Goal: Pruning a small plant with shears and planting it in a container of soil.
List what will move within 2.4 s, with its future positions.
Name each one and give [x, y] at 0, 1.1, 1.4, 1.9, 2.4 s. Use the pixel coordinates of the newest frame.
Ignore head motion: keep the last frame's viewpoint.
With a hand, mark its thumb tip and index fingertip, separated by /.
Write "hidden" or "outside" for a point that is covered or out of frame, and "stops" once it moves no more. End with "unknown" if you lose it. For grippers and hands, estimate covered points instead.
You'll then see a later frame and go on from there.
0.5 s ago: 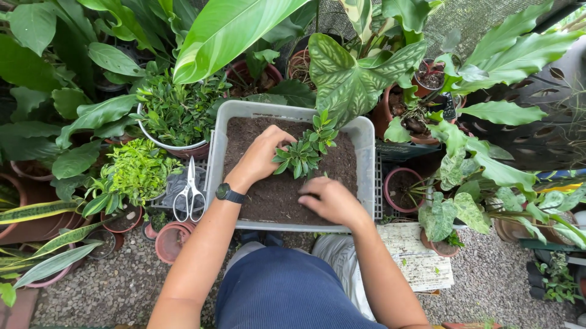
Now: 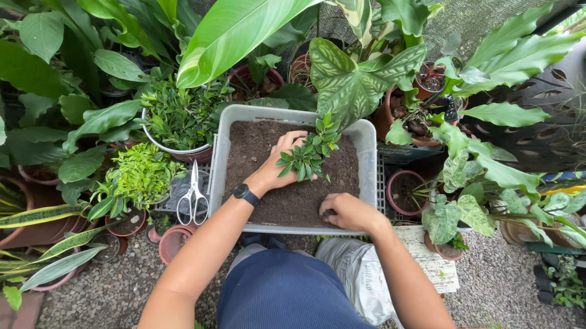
left hand: [314, 179]/[312, 144] [293, 173]/[298, 149] [291, 170]/[298, 151] [291, 164]/[294, 145] [293, 154]/[295, 134]
right hand: [330, 223]/[321, 215] [324, 179]/[326, 169] [323, 224]/[329, 199] [333, 186]/[328, 179] [311, 140]/[297, 127]

